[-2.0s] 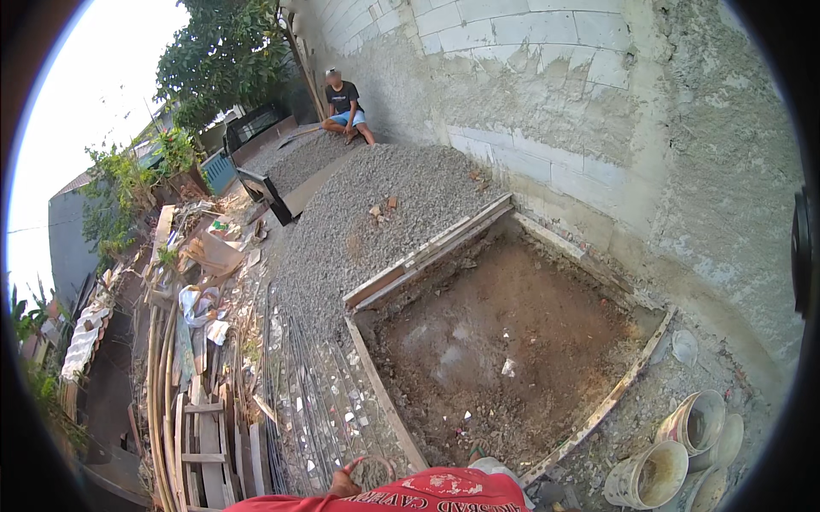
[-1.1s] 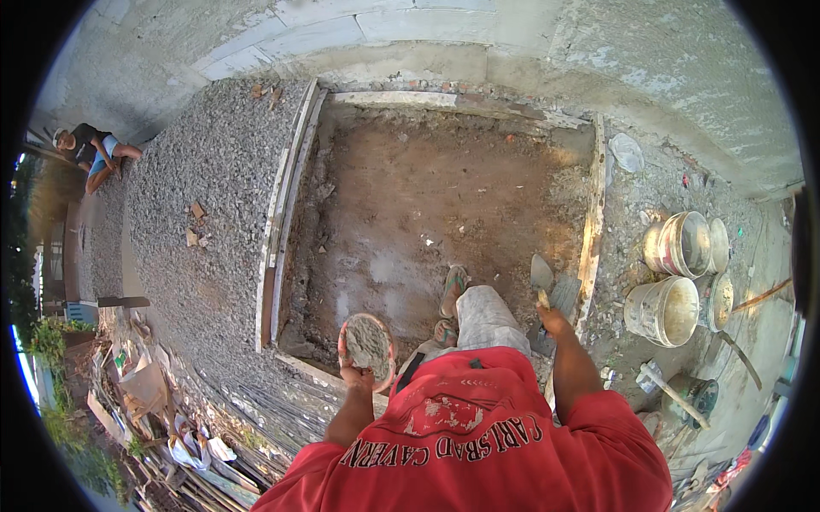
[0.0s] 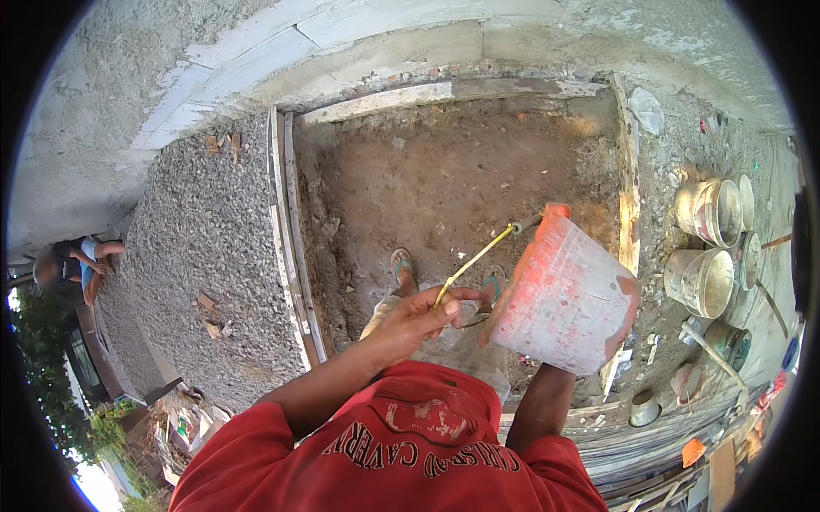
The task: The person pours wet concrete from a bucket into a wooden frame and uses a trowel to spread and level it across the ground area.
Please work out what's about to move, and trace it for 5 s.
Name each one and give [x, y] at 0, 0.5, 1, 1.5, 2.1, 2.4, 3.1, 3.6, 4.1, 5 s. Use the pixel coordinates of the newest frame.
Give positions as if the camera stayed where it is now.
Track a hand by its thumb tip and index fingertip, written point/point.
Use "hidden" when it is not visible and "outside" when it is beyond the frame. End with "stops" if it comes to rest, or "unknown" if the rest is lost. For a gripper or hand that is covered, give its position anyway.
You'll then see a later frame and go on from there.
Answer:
orange plastic bucket with yellow handle: [561, 294] [470, 213] [564, 155] [513, 218] [424, 198] [353, 294] [367, 324] stops
rectangular metal finishing trowel: hidden hidden [541, 300] [541, 300] hidden hidden hidden hidden [544, 269] [436, 225]
left hand: [451, 300]/[453, 313] [432, 197]/[435, 209] [486, 105]/[491, 106] [486, 221]/[483, 225] [397, 199]/[387, 198] [370, 297]/[365, 299] [374, 314]/[370, 311] [334, 284]/[324, 278] [291, 266]/[272, 258] [288, 246]/[272, 238]
right hand: [619, 275]/[577, 248] [550, 253]/[529, 222] [676, 144]/[659, 120] [548, 204]/[544, 197] [532, 233]/[540, 226] [459, 233]/[463, 224] [433, 247]/[438, 238] [524, 270]/[532, 268] [561, 284]/[567, 289] [451, 219]/[458, 226]

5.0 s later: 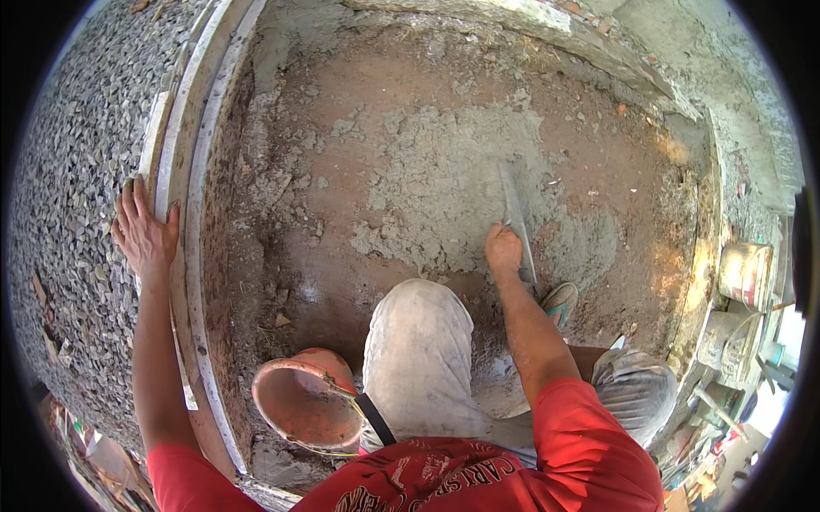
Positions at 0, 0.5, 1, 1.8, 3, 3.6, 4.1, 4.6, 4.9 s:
rectangular metal finishing trowel: [518, 225] [482, 214] [555, 162] [499, 138] [378, 135] [481, 86] [458, 93] [500, 88] [503, 137]
left hand: [166, 206]/[135, 177] [166, 206]/[135, 175] [157, 215]/[127, 182] [165, 216]/[134, 181] [163, 212]/[130, 177] [156, 221]/[126, 188] [159, 220]/[127, 187] [158, 218]/[128, 185] [163, 213]/[131, 176]
right hand: [494, 224]/[496, 239] [464, 241]/[477, 239] [531, 182]/[538, 192] [523, 144]/[526, 164] [398, 161]/[415, 160] [487, 113]/[500, 112] [463, 109]/[471, 128] [497, 110]/[512, 107] [507, 138]/[522, 148]

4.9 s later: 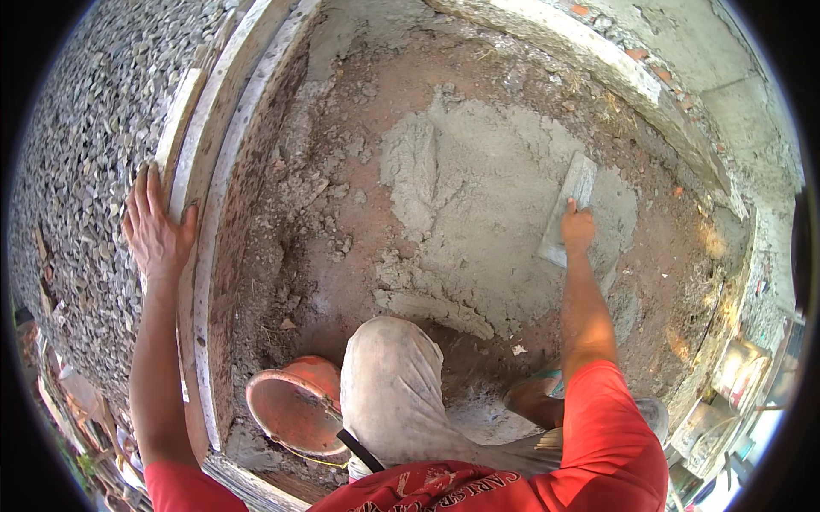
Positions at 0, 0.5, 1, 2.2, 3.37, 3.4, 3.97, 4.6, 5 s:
rectangular metal finishing trowel: [568, 210] [403, 262] [423, 152] [490, 90] [435, 142] [459, 136] [432, 216] [558, 167] [427, 161]
right hand: [564, 192]/[575, 205] [409, 272]/[426, 259] [421, 166]/[434, 157] [490, 98]/[504, 93] [432, 135]/[453, 136] [446, 129]/[465, 134] [435, 228]/[447, 215] [553, 159]/[570, 159] [427, 157]/[444, 155]

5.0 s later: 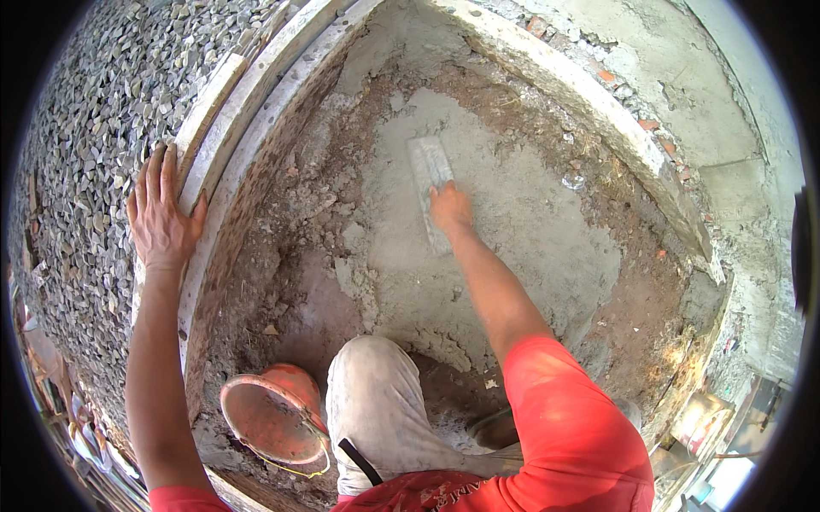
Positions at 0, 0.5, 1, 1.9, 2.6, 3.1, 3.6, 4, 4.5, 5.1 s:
rectangular metal finishing trowel: [436, 193] [463, 233] [463, 233] [545, 204] [383, 263] [409, 249] [375, 325] [443, 331] [499, 302] [429, 305]
left hand: [193, 192]/[171, 141] [191, 191]/[168, 142] [190, 192]/[168, 145] [189, 193]/[166, 143] [198, 182]/[174, 136] [201, 192]/[171, 141] [197, 178]/[170, 137] [193, 173]/[168, 132] [189, 170]/[166, 128] [197, 175]/[171, 135]
right hand: [437, 191]/[453, 191] [496, 142]/[505, 141] [589, 180]/[596, 177] [540, 201]/[546, 190] [377, 257]/[388, 245] [405, 250]/[414, 238] [383, 318]/[389, 301] [448, 336]/[451, 321] [496, 300]/[504, 287] [426, 315]/[429, 299]

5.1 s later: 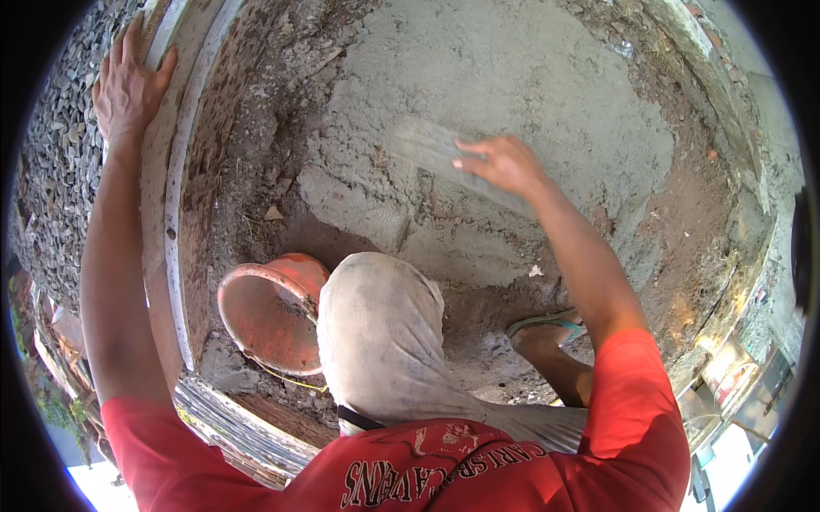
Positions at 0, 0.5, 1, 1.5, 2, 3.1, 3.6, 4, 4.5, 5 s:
rectangular metal finishing trowel: [461, 166] [491, 271] [553, 222] [438, 204] [450, 204] [345, 251] [380, 275] [360, 175] [347, 268] [462, 51]
left hand: [171, 44]/[141, 15] [167, 42]/[138, 14] [157, 45]/[133, 16] [166, 46]/[134, 16] [171, 51]/[142, 16] [376, 498]/[327, 474] [530, 491]/[520, 461] [517, 491]/[519, 460] [484, 504]/[489, 470] [449, 476]/[447, 434]
right hand: [457, 175]/[461, 160] [481, 288]/[481, 260] [549, 240]/[550, 218] [431, 210]/[459, 196] [436, 206]/[449, 185] [338, 255]/[336, 230] [390, 279]/[369, 261] [364, 184]/[346, 175] [347, 272]/[336, 257] [458, 48]/[451, 33]

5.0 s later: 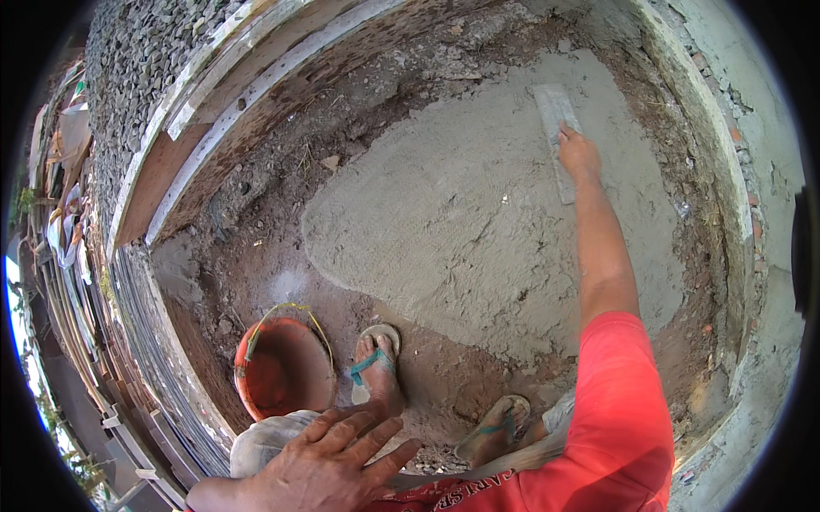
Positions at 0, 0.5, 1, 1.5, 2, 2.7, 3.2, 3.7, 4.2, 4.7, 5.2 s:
rectangular metal finishing trowel: [561, 142] [460, 283] [572, 250] [623, 295] [514, 177] [586, 208] [639, 303] [644, 261] [553, 124] [603, 96] [432, 256]
left hand: [379, 492]/[404, 444] [471, 376]/[484, 297] [469, 381]/[484, 325] outside outside outside outside outside outside outside outside
right hand: [560, 138]/[561, 124] [450, 298]/[441, 279] [573, 266]/[561, 245] [631, 283]/[636, 281] [510, 195]/[510, 172] [594, 204]/[599, 201] [640, 291]/[647, 283] [643, 248]/[648, 242] [560, 122]/[561, 115] [599, 88]/[600, 83] [426, 269]/[419, 244]

